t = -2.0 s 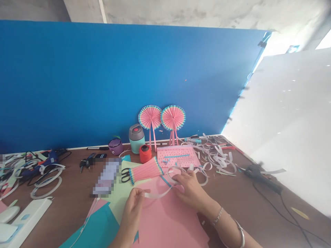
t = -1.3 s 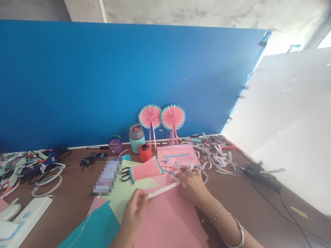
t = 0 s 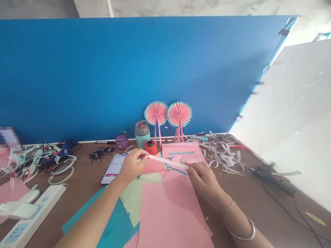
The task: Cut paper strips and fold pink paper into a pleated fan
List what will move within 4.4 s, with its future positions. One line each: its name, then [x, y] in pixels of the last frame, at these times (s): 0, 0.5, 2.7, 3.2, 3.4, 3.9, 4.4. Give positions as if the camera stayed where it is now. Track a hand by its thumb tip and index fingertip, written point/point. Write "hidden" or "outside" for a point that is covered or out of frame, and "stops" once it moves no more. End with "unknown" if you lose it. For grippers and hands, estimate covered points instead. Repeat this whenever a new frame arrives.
white tape strip: [168, 162] [169, 160] [167, 181] [167, 182] stops
left hand: [147, 157]/[148, 159] [149, 152]/[151, 153] [146, 179]/[144, 176] [144, 180]/[144, 182] [142, 180]/[143, 183] [143, 182]/[144, 185] [142, 182]/[143, 186]

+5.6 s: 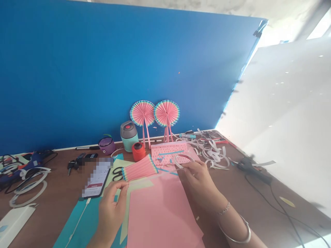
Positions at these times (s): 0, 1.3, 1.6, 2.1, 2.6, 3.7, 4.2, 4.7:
white tape roll: [184, 162] [196, 171] stops
white tape strip: [153, 177] [155, 182] [155, 186] [155, 184] [157, 188] stops
left hand: [126, 187]/[127, 187] [125, 179]/[126, 181] [127, 186]/[128, 190] [131, 185]/[131, 191] [130, 189]/[127, 182] stops
right hand: [187, 168]/[180, 170] [183, 181]/[177, 185] [181, 183]/[182, 184] [182, 181]/[176, 176] [183, 183]/[178, 172] stops

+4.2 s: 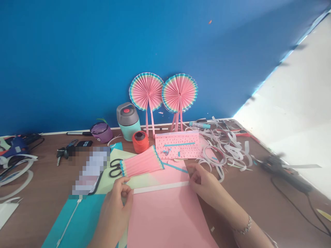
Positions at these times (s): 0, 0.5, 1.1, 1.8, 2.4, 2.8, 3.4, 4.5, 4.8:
white tape strip: [161, 187] [161, 188] [161, 188] [161, 186] [157, 188] [155, 191] [153, 186] [155, 174] [158, 170]
pink paper sheet: [167, 220] [167, 220] [167, 220] [167, 220] [167, 220] [167, 220] [164, 213] [165, 201] [164, 197]
left hand: [130, 190]/[129, 182] [131, 191]/[131, 182] [131, 191]/[133, 181] [128, 193]/[134, 184] [138, 194]/[137, 194] [142, 195]/[141, 200] [136, 191]/[135, 198] [131, 188]/[125, 196] [130, 187]/[129, 189]
right hand: [193, 183]/[187, 170] [194, 183]/[186, 169] [196, 186]/[186, 171] [197, 183]/[193, 175] [179, 189]/[170, 183] [165, 195]/[160, 184] [174, 181]/[175, 185] [185, 164]/[191, 171] [192, 153]/[191, 161]

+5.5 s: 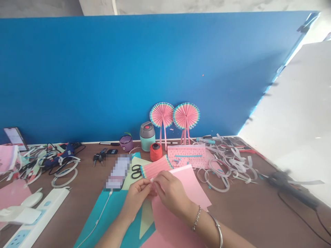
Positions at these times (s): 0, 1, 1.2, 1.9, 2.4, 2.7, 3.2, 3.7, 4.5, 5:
white tape strip: [173, 171] [172, 172] [172, 172] [195, 155] [223, 146] hidden hidden hidden hidden hidden
pink paper sheet: [180, 195] [180, 196] [180, 196] [175, 198] [176, 217] [177, 217] [178, 219] [178, 219] [180, 222] [180, 222]
thin blue paper strip: [185, 174] [185, 174] [185, 174] [185, 174] [185, 174] [185, 174] [186, 180] [186, 171] [166, 187] [167, 193]
left hand: [155, 183]/[154, 188] [156, 185]/[155, 192] [155, 186]/[156, 192] [150, 182]/[148, 190] [153, 191]/[148, 197] [155, 192]/[149, 196] [155, 191]/[146, 198] [153, 189]/[147, 195] [149, 181]/[150, 190] [152, 183]/[150, 194]
right hand: [158, 181]/[155, 186] [158, 185]/[156, 192] [159, 185]/[157, 191] [208, 146]/[207, 147] [223, 146]/[225, 141] [192, 167]/[194, 170] [187, 178]/[185, 178] [192, 177]/[189, 177] [176, 189]/[171, 189] [164, 191]/[158, 187]

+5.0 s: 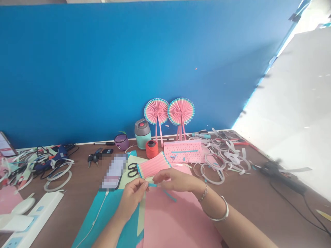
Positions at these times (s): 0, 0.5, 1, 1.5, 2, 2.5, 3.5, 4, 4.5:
thin blue paper strip: [162, 190] [155, 186] [159, 187] [164, 187] stops
left hand: [148, 180]/[147, 191] [150, 184]/[146, 192] [146, 186]/[145, 193] stops
right hand: [160, 187]/[155, 184] [158, 187]/[163, 186] [167, 186]/[167, 189] [182, 185]/[179, 186] stops

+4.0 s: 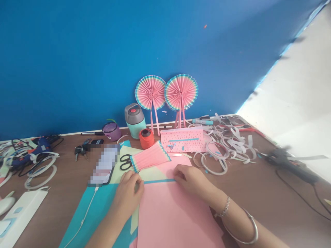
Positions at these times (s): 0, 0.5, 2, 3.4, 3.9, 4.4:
pink paper sheet: [174, 214] [174, 214] [173, 213] [161, 210] [161, 210] [163, 209]
thin blue paper strip: [160, 181] [160, 181] [161, 181] [147, 178] stops
thin blue paper strip: [184, 140] [184, 140] [184, 140] [178, 140] [173, 158] [174, 177]
left hand: [140, 180]/[140, 188] [140, 181]/[140, 188] [137, 181]/[140, 180] [162, 202]/[170, 192] [163, 202]/[170, 193] [161, 199]/[169, 194]
right hand: [180, 177]/[178, 179] [180, 177]/[177, 179] [191, 180]/[188, 176] [177, 142]/[179, 143] [180, 161]/[176, 162] [180, 173]/[175, 172]

